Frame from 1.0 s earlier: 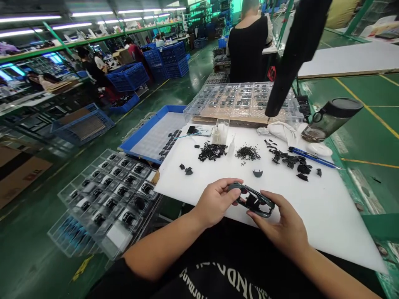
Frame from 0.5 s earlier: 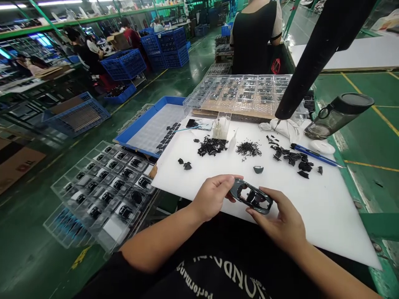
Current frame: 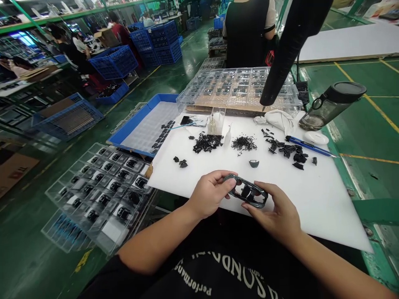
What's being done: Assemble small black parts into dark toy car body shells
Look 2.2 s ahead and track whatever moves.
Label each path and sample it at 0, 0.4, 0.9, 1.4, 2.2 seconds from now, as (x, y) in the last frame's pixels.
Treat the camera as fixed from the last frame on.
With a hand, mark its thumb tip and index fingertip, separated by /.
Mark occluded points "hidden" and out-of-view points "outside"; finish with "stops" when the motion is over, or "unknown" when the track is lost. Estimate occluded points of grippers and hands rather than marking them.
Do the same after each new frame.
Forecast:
left hand: (235, 180)/(238, 175) (229, 174)/(233, 172) (226, 174)/(229, 171) (227, 177)/(230, 180) (235, 172)/(232, 185)
right hand: (246, 202)/(257, 183) (244, 200)/(255, 179) (246, 200)/(256, 180) (251, 200)/(251, 181) (257, 187)/(237, 202)

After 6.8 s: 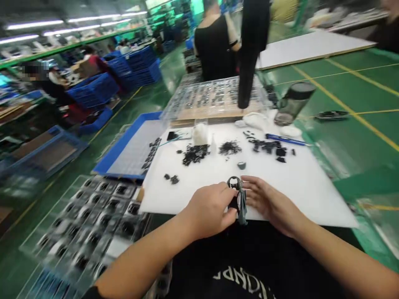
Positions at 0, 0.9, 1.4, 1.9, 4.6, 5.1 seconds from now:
dark toy car body shell: (239, 199) (233, 189) (238, 192) (244, 195) hidden hidden
dark toy car body shell: (332, 115) (335, 122) (335, 124) hidden (149, 185) (145, 187)
left hand: (229, 207)/(232, 201) (326, 141)/(318, 134) (331, 132)/(324, 121) (358, 110)/(346, 126) (147, 181)/(148, 178) (146, 180)/(144, 178)
right hand: (266, 185)/(251, 179) (239, 171)/(230, 177) (227, 171)/(230, 181) (238, 178)/(235, 178) unknown

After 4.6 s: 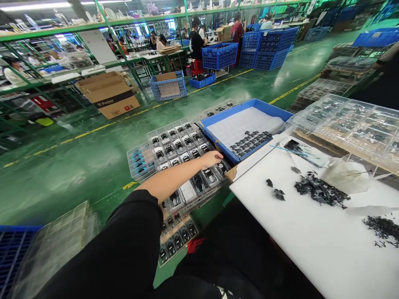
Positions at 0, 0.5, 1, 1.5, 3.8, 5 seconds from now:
small black plastic panel: hidden hidden hidden hidden (281, 187) (330, 240)

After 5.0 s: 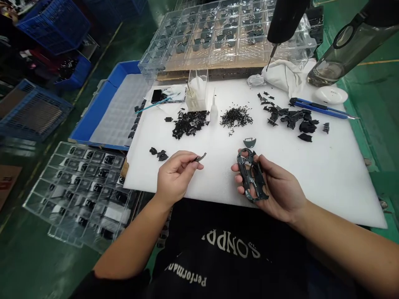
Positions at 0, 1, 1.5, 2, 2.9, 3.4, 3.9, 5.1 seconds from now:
dark toy car body shell: (252, 175) (252, 175) (252, 176) (252, 177) (251, 178) (249, 179) (246, 180) (244, 189)
left hand: (197, 165)/(198, 159) (196, 166)/(197, 161) (197, 166)/(198, 162) (197, 167)/(197, 162) (196, 167)/(196, 162) (196, 167)/(195, 164) (218, 192)/(224, 176) (225, 214)/(240, 201)
right hand: (255, 157)/(242, 156) (256, 157)/(238, 148) (257, 157)/(239, 148) (257, 155)/(238, 148) (260, 155)/(242, 149) (258, 156)/(243, 149) (258, 161)/(243, 150) (249, 171)/(232, 160)

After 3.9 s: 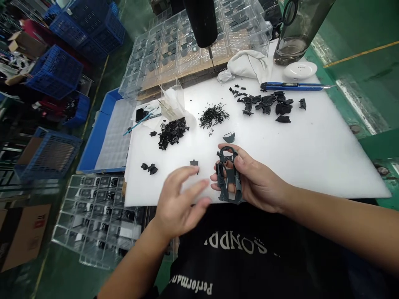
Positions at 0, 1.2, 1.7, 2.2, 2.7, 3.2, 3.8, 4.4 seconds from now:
dark toy car body shell: (229, 175) (228, 185) (227, 187) (225, 185) (233, 176) (238, 178) (235, 183) (234, 184)
blue craft knife: (294, 86) (294, 86) (294, 86) (304, 89) (365, 32) (175, 198) (206, 196) (206, 196)
left hand: (206, 192)/(208, 176) (214, 213)/(226, 197) (201, 183)/(210, 168) (296, 89)/(287, 90) (310, 64)/(310, 57) (166, 205)/(173, 193) (196, 208)/(209, 191) (196, 207)/(208, 190)
right hand: (233, 154)/(223, 146) (226, 167)/(214, 158) (225, 161)/(212, 159) (221, 156)/(210, 165) (225, 150)/(212, 160) (231, 149)/(218, 158) (230, 155)/(218, 161) (228, 157)/(217, 162)

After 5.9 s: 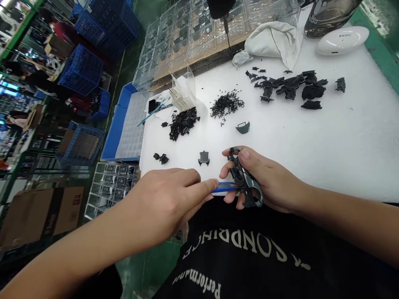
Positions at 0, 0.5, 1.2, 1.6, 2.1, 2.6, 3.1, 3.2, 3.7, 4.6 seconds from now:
dark toy car body shell: (245, 178) (245, 178) (246, 177) (246, 177) (244, 176) (239, 174) (236, 172) (240, 170) (256, 163) (261, 167)
blue craft knife: (214, 188) (213, 186) (213, 184) (214, 184) (209, 187) (279, 85) (323, 73) (331, 65) (333, 63) (333, 63)
left hand: (205, 195)/(218, 181) (205, 194)/(217, 181) (197, 189)/(217, 178) (202, 193)/(217, 179) (194, 195)/(210, 179) (256, 103)/(278, 81) (314, 72)/(323, 66) (314, 66)/(326, 59) (194, 160)/(195, 152) (200, 162)/(205, 154)
right hand: (237, 148)/(225, 156) (237, 148)/(225, 156) (238, 147)/(225, 155) (237, 147)/(225, 154) (238, 145)/(225, 153) (237, 144)/(226, 152) (236, 142)/(222, 151) (237, 140)/(224, 149) (252, 135)/(232, 141) (262, 137)/(234, 141)

